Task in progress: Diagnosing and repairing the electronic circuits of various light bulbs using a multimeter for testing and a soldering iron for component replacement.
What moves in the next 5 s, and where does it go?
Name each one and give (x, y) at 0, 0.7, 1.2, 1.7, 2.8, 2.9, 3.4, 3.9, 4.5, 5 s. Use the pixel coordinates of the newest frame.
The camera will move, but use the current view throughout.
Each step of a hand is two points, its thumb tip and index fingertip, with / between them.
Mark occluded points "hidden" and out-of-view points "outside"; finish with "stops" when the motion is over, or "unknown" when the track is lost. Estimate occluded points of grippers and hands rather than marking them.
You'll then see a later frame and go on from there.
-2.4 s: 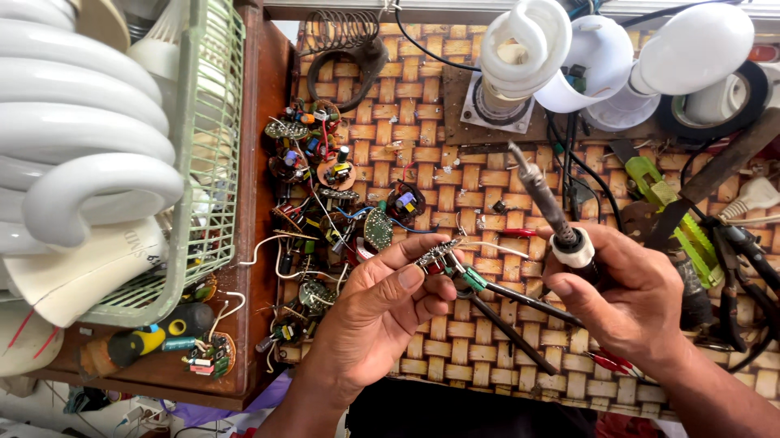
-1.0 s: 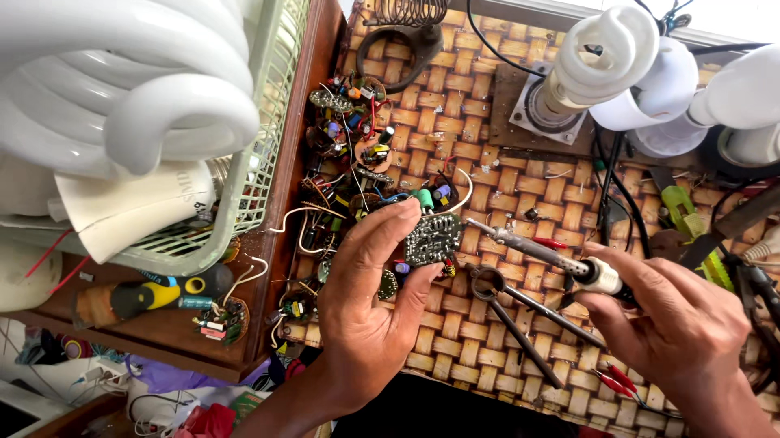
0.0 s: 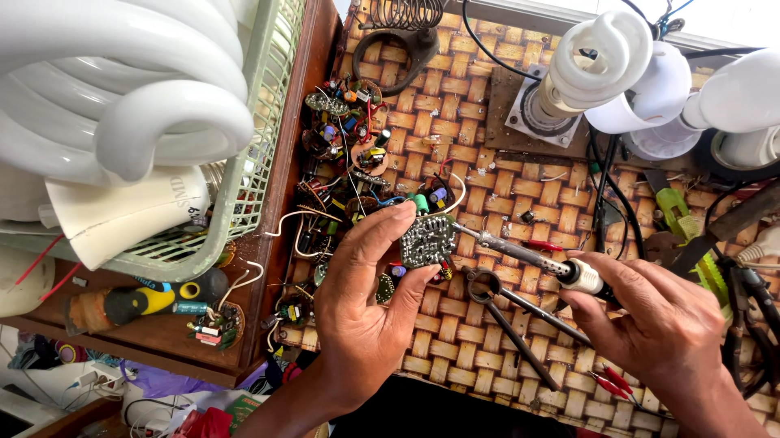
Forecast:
soldering iron: (579, 276) (597, 263) (567, 275) (566, 272) (578, 275) (572, 276) (569, 275) (568, 274) (570, 272) (577, 277)
left hand: (429, 266)/(407, 216) (420, 257)/(393, 208) (418, 261)/(393, 211) (419, 263)/(394, 214) (423, 261)/(398, 215) (423, 263)/(398, 216) (424, 262)/(400, 216) (427, 262)/(401, 214) (426, 258)/(402, 213) (427, 262)/(420, 232)
right hand: (567, 289)/(580, 258) (585, 277)/(601, 245) (560, 292)/(578, 263) (559, 288)/(575, 259) (567, 288)/(589, 262) (565, 289)/(581, 264) (562, 288)/(577, 261) (561, 283)/(578, 260) (561, 280)/(578, 258) (563, 287)/(582, 257)

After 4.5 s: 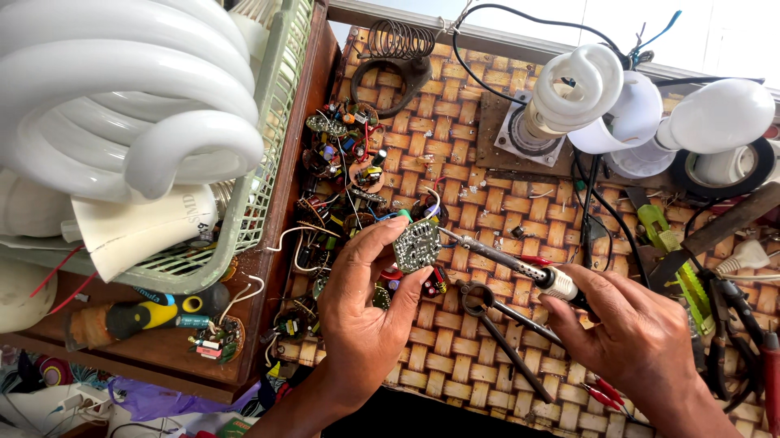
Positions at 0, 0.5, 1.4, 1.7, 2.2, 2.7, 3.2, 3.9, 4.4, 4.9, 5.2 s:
soldering iron: (557, 283) (563, 286) (549, 213) (472, 144) (450, 142) stops
circuit board with green capacitor and white wire: (416, 245) (417, 245) (399, 261) (398, 293) (445, 347) (455, 335) (452, 334) stops
dark metal pincers: (509, 326) (509, 326) (509, 326) (509, 326) (509, 326) (509, 326) (522, 314) (464, 356) stops
left hand: (420, 270)/(398, 227) (421, 274)/(414, 245) (396, 301)/(366, 254) (399, 331)/(364, 291) (447, 375)/(428, 362) (442, 367)/(445, 351) (440, 371)/(429, 356) (391, 317)/(378, 307) (371, 315)/(368, 299) (369, 309)/(360, 297) (367, 336)/(353, 325)
right hand: (549, 291)/(564, 270) (551, 297)/(568, 269) (550, 247)/(555, 215) (469, 177)/(478, 142) (460, 184)/(478, 148) (492, 301)/(488, 283) (533, 311)/(529, 280) (411, 266)/(406, 210) (394, 266)/(386, 223) (405, 260)/(402, 217) (394, 253)/(386, 210)

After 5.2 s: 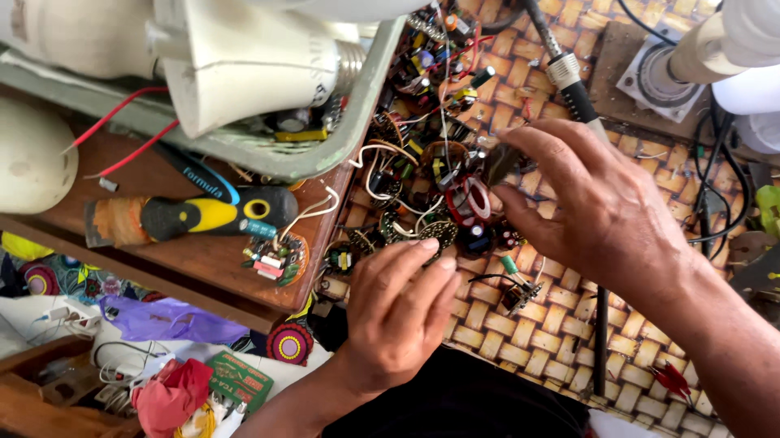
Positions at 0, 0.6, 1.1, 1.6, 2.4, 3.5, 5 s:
left hand: (458, 276)/(448, 261) (356, 315)/(350, 306) (339, 320)/(345, 306) (341, 316)/(343, 303) (356, 310)/(362, 296) (366, 303)/(373, 290) (354, 332)/(360, 328)
right hand: (496, 187)/(507, 131) (392, 287)/(390, 254) (370, 254)/(366, 222) (404, 242)/(380, 213) (434, 206)/(403, 197) (438, 231)/(442, 221) (388, 219)/(398, 214)

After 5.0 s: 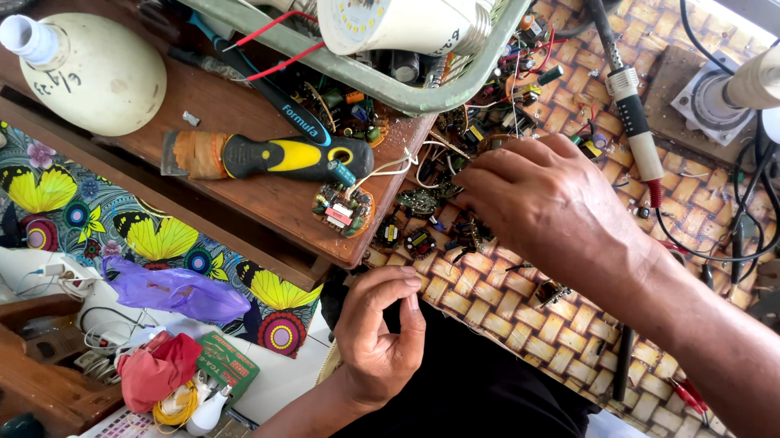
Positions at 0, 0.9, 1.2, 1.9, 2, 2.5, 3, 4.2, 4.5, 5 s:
round circuit board with blue wires: (559, 162) (559, 162) (559, 162) (559, 162) (559, 162) (564, 167) (637, 146) (644, 261) (637, 250) (633, 251)
left hand: (408, 293)/(415, 289) (427, 277)/(439, 265) (444, 267)/(453, 257) (487, 228)/(497, 220) (489, 222)/(499, 212) (507, 202)/(518, 194) (529, 211)/(537, 201) (640, 302)/(651, 269) (626, 282)/(636, 256) (610, 270)/(629, 248)
right hand: (459, 188)/(468, 185) (564, 141)/(565, 136) (610, 135)/(616, 130) (634, 145)/(634, 129) (650, 136)/(651, 124) (573, 186)/(562, 135) (635, 191)/(648, 103) (648, 311)/(648, 237) (648, 308)/(648, 229) (648, 286)/(651, 236)

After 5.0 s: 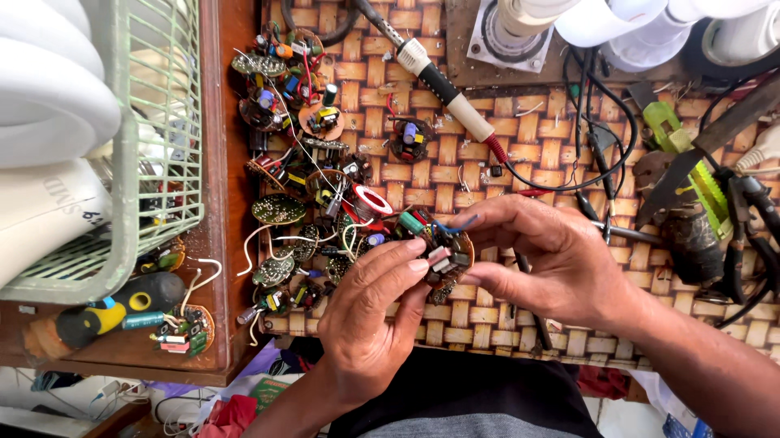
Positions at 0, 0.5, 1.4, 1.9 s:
round circuit board with blue wires: (444, 253) (452, 238) (465, 247) (405, 252)
left hand: (425, 284)/(420, 266) (443, 273)/(421, 254) (455, 306)/(435, 264) (372, 273)/(380, 231)
right hand: (470, 281)/(460, 227) (479, 270)/(473, 212) (470, 266)/(490, 214) (482, 128)/(478, 107)

